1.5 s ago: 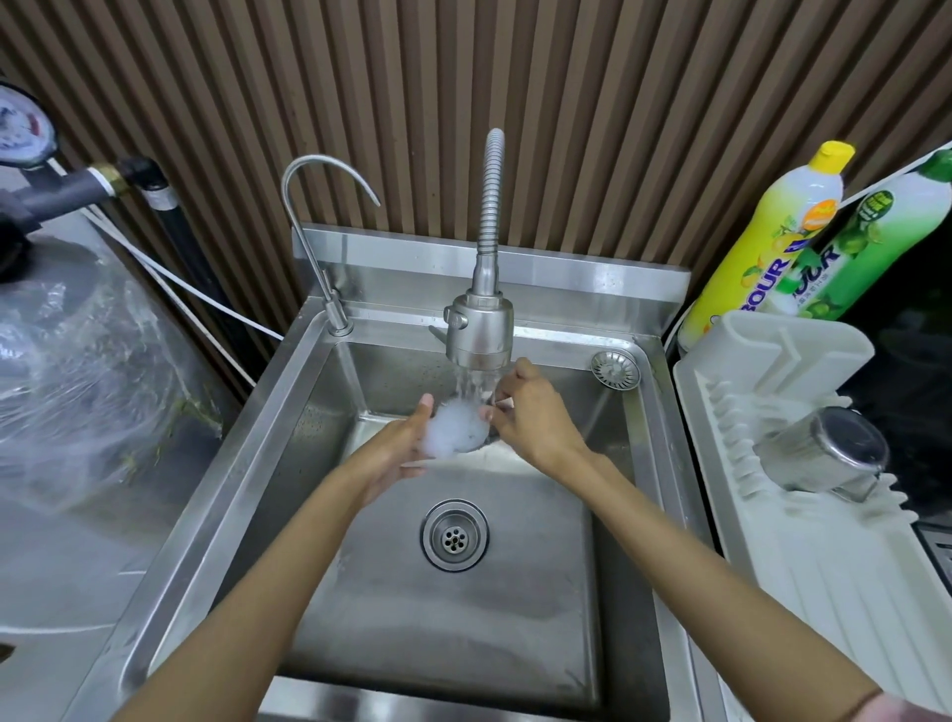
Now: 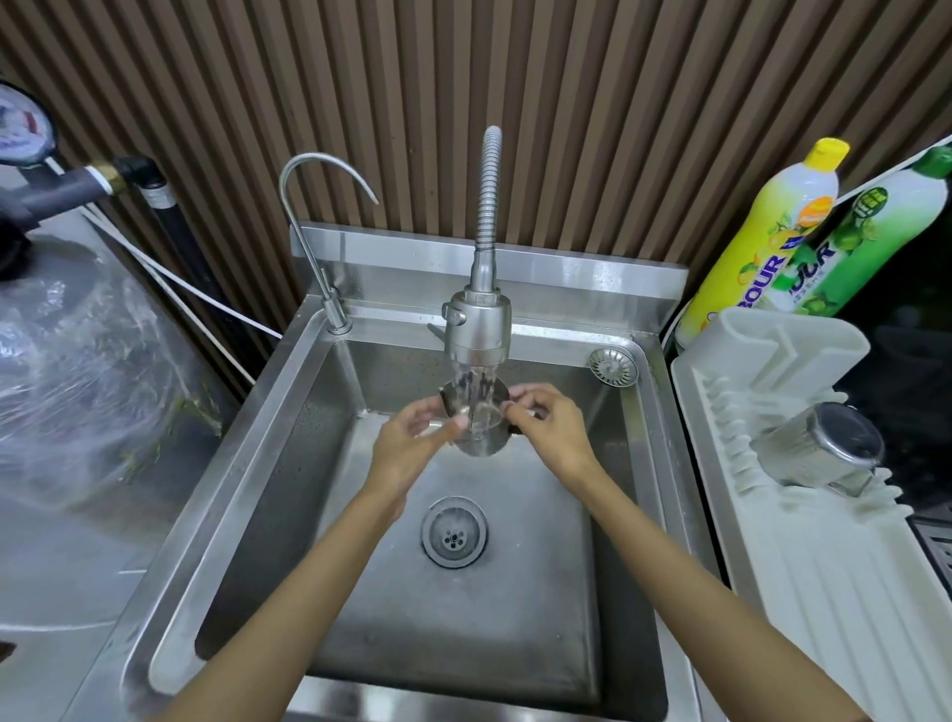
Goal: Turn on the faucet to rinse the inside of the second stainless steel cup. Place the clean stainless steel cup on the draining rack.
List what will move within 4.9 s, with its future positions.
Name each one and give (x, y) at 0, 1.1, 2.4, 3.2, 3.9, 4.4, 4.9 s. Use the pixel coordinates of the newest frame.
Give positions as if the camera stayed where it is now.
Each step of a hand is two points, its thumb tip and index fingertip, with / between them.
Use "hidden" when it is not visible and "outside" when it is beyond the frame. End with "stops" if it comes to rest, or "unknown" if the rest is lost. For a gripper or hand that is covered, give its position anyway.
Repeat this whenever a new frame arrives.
stainless steel cup: (478, 415) (464, 416) (472, 412) (463, 417) (432, 439) (501, 430) (797, 465)
left hand: (468, 417)/(452, 398) (483, 450)/(446, 373) (482, 450)/(451, 370) (451, 449)/(440, 387) (446, 452)/(448, 454) (522, 474)/(485, 420) (767, 484)/(777, 390)
right hand: (502, 405)/(512, 422) (495, 421)/(499, 440) (496, 419)/(506, 440) (491, 415)/(507, 429) (474, 479)/(469, 470) (472, 444)/(512, 375) (785, 479)/(812, 428)

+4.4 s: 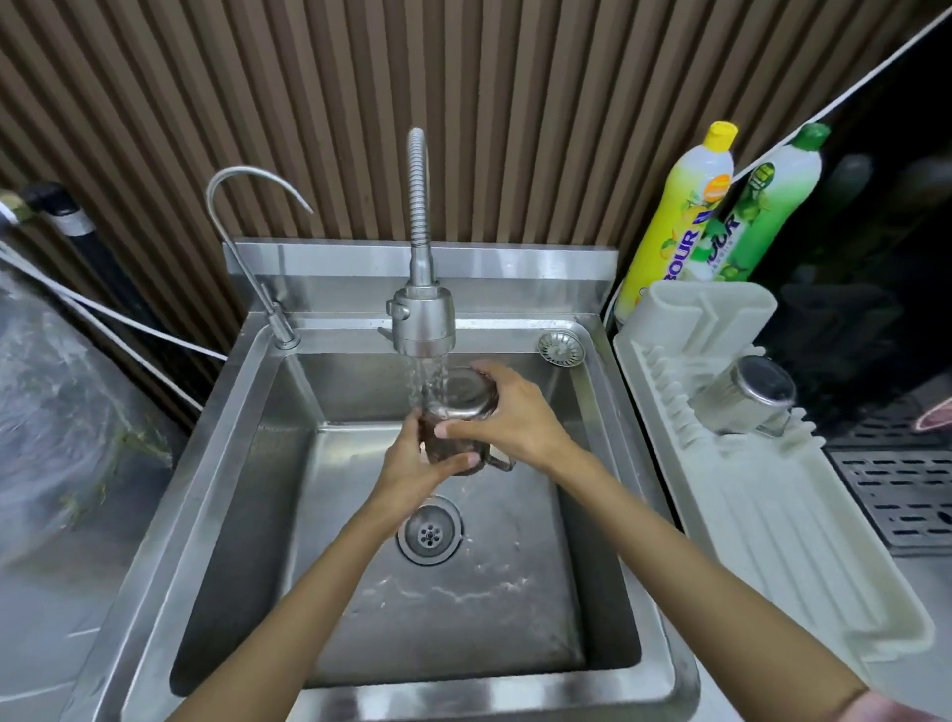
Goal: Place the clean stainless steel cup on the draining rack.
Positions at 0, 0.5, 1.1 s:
stainless steel cup: (460, 418) (723, 412) (794, 451)
left hand: (484, 457)/(444, 412) (700, 433)/(699, 348) (744, 473)/(778, 414)
right hand: (432, 434)/(465, 366) (714, 426)/(732, 378) (780, 461)/(792, 412)

